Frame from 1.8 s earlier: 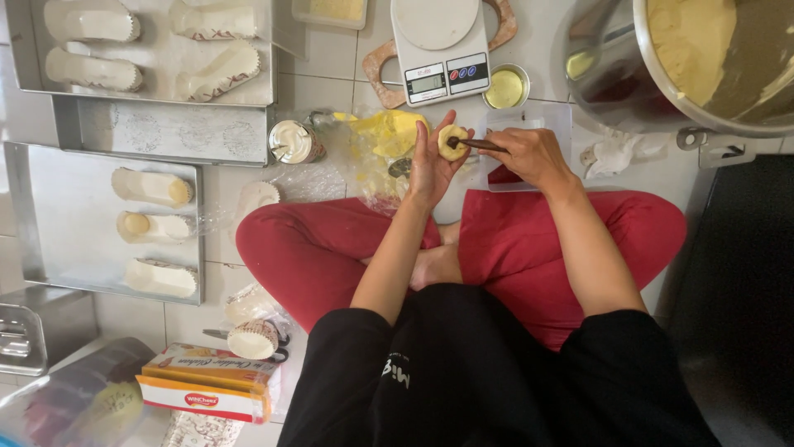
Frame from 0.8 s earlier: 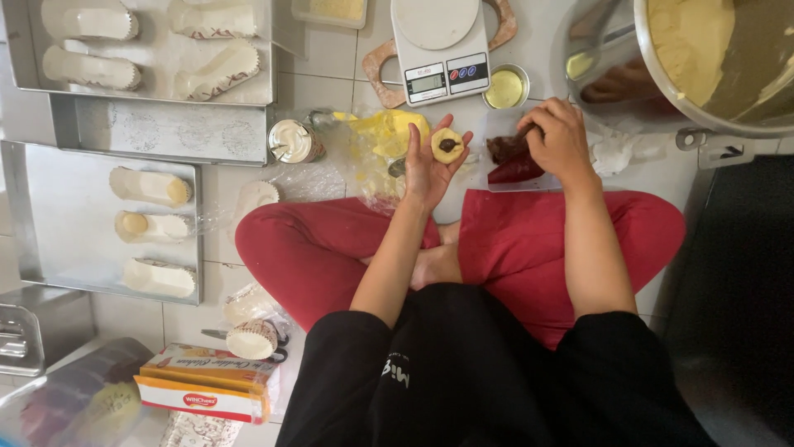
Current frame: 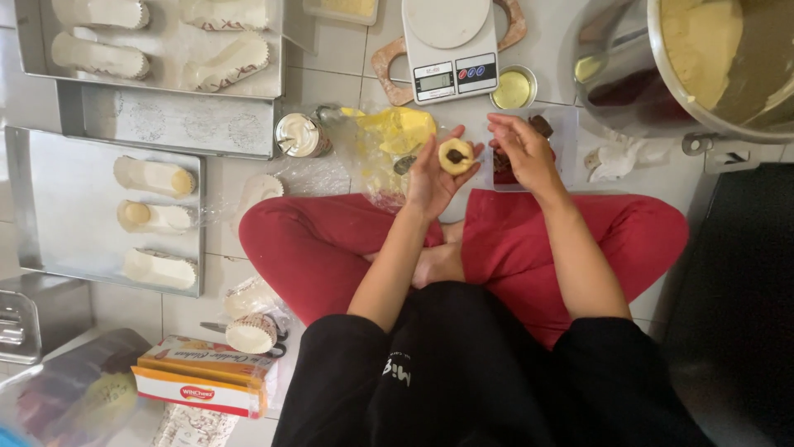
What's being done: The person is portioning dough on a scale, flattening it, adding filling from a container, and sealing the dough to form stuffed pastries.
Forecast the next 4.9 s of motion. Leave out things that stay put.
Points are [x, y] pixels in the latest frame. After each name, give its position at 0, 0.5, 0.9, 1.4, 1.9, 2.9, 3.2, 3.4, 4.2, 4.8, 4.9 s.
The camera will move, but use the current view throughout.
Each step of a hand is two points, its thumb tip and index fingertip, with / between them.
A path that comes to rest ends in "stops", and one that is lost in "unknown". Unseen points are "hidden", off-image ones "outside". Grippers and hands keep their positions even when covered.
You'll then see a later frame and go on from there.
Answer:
small yellow dough piece with filling: [455, 155] [442, 157] [444, 181] [440, 172] [440, 176] [444, 173] [446, 175] [450, 186] [442, 196] [438, 183] [436, 181]
left hand: [429, 134]/[460, 127] [408, 152]/[435, 137] [430, 172]/[436, 169] [421, 168]/[424, 162] [413, 169]/[422, 169] [438, 196]/[425, 161] [417, 174]/[429, 164] [424, 189]/[431, 170] [424, 188]/[431, 186] [413, 177]/[419, 181] [413, 179]/[420, 179]
right hand: [494, 133]/[486, 124] [450, 169]/[454, 148] [457, 182]/[451, 157] [465, 175]/[453, 165] [458, 182]/[454, 168] [446, 197]/[459, 153] [453, 198]/[459, 151] [460, 200]/[458, 159] [460, 190]/[449, 176] [471, 180]/[457, 170] [460, 191]/[455, 165]

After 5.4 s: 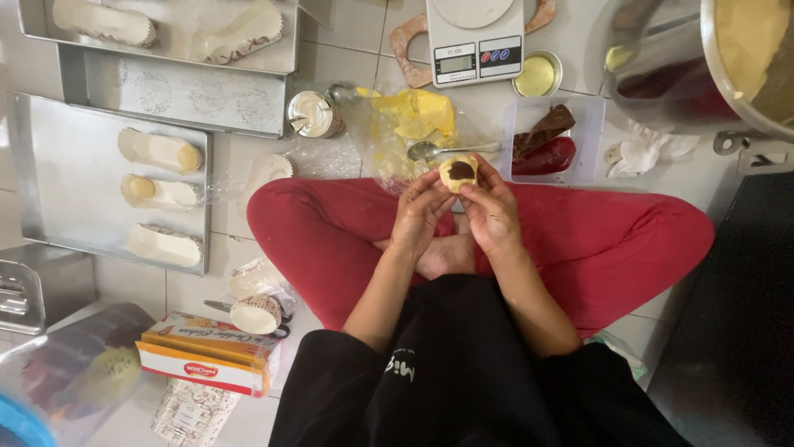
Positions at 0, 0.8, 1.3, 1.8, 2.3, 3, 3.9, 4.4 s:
small yellow dough piece with filling: [459, 173] [458, 175] [466, 183] [476, 187] [471, 214] [470, 209] stops
left hand: [445, 186]/[443, 169] [441, 192]/[433, 168] [455, 217]/[454, 175] [466, 208]/[468, 192] [451, 220]/[448, 211] [471, 228]/[458, 212] [467, 217]/[455, 211] [455, 220]/[453, 207]
right hand: [465, 188]/[474, 156] [471, 196]/[483, 152] [467, 215]/[490, 159] [477, 206]/[491, 179] [487, 222]/[486, 199] [486, 213]/[481, 184] [468, 229]/[477, 191] [481, 205]/[481, 196]

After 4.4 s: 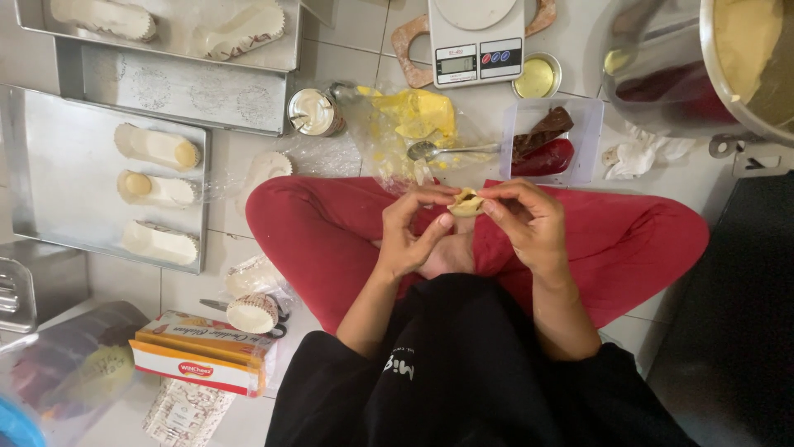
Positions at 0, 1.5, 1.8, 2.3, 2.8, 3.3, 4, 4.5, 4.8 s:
small yellow dough piece with filling: [466, 202] [469, 201] [466, 201] [457, 208] [462, 205] [453, 210] [451, 199] stops
left hand: [455, 215]/[453, 202] [460, 219]/[463, 207] [467, 219]/[450, 199] [454, 215]/[448, 198] [452, 211]/[456, 197] [462, 224]/[464, 189] [455, 208]/[458, 181] [453, 200]/[458, 185] [448, 191]/[453, 165]
right hand: [481, 201]/[481, 192] [480, 216]/[483, 196] [473, 216]/[479, 197] [475, 204]/[473, 194] [473, 204]/[474, 195] [465, 216]/[461, 205] [465, 203]/[466, 191] [458, 209]/[456, 198] [466, 193]/[463, 185]

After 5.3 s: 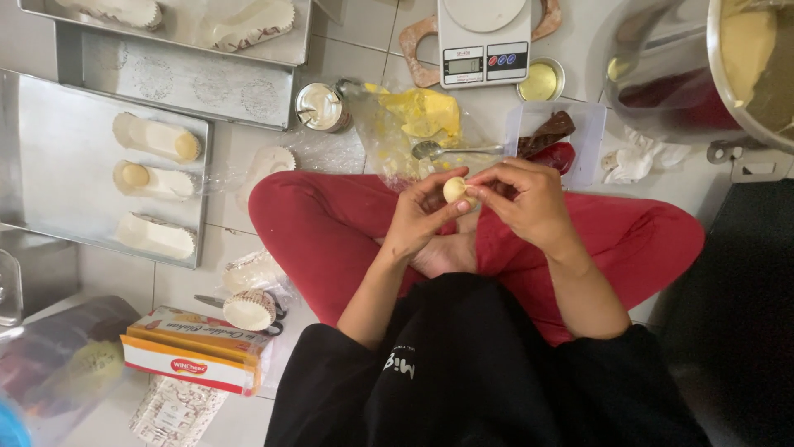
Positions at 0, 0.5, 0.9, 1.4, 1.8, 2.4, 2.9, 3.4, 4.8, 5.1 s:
left hand: [473, 207]/[465, 167] [462, 203]/[469, 185] [470, 215]/[469, 178] [468, 212]/[469, 172] [460, 198]/[462, 160] [468, 210]/[477, 185] [462, 198]/[464, 162] [458, 196]/[473, 186] [468, 194]/[468, 161] [466, 202]/[476, 181]
right hand: [471, 188]/[472, 180] [467, 205]/[463, 197] [471, 197]/[469, 186] [470, 201]/[466, 200] [468, 189]/[466, 185] [466, 199]/[462, 196] [464, 188]/[464, 185] [464, 193]/[461, 190] [464, 180]/[466, 175] [466, 191]/[464, 191]

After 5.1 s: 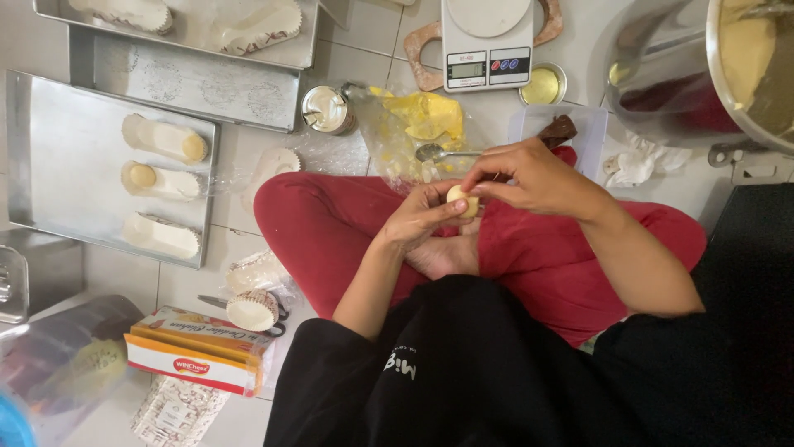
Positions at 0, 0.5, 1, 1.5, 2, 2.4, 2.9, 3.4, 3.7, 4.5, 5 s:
small yellow dough piece with filling: [463, 201] [464, 189] [462, 192] [463, 191] [465, 203] [468, 203] [468, 190] [467, 200] [465, 201] [460, 174] [449, 157]
left hand: [469, 203]/[478, 183] [468, 194]/[469, 162] [475, 203]/[470, 168] [470, 197]/[470, 169] [478, 214]/[480, 180] [469, 200]/[479, 186] [467, 198]/[471, 160] [472, 202]/[482, 187] [465, 199]/[479, 192] [451, 165]/[463, 171] [412, 163]/[434, 155]
right hand: [469, 191]/[467, 191] [471, 183]/[470, 176] [469, 185]/[468, 180] [469, 185]/[471, 178] [471, 196]/[472, 195] [471, 195]/[474, 194] [476, 183]/[475, 182] [468, 194]/[469, 187] [473, 201]/[469, 196] [469, 178]/[463, 157] [457, 169]/[453, 131]

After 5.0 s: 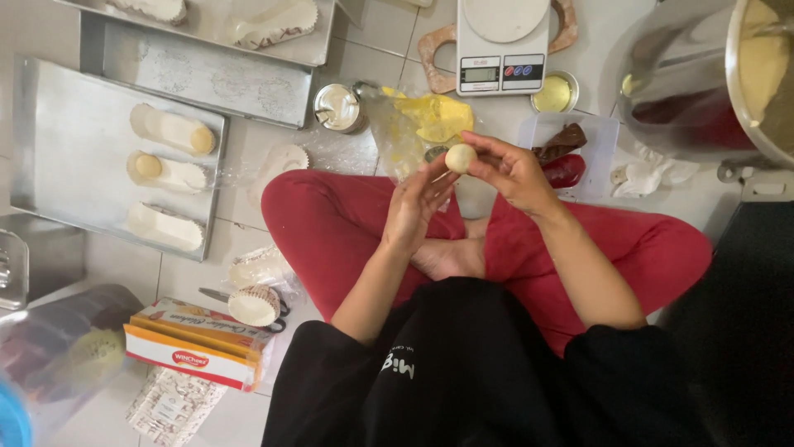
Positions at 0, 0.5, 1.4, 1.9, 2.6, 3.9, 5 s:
small yellow dough piece with filling: [460, 158] [418, 157] [231, 174] [209, 232] [205, 234] [211, 221] [208, 228]
left hand: [424, 162]/[445, 156] [397, 163]/[406, 153] [200, 221]/[201, 210] [195, 246]/[176, 246] [198, 247]/[192, 235] [199, 243]/[195, 224] [214, 249]/[205, 235]
right hand: [468, 170]/[465, 132] [419, 178]/[416, 135] [231, 185]/[221, 152] [206, 245]/[189, 212] [213, 238]/[195, 228] [236, 220]/[209, 218] [232, 228]/[209, 233]

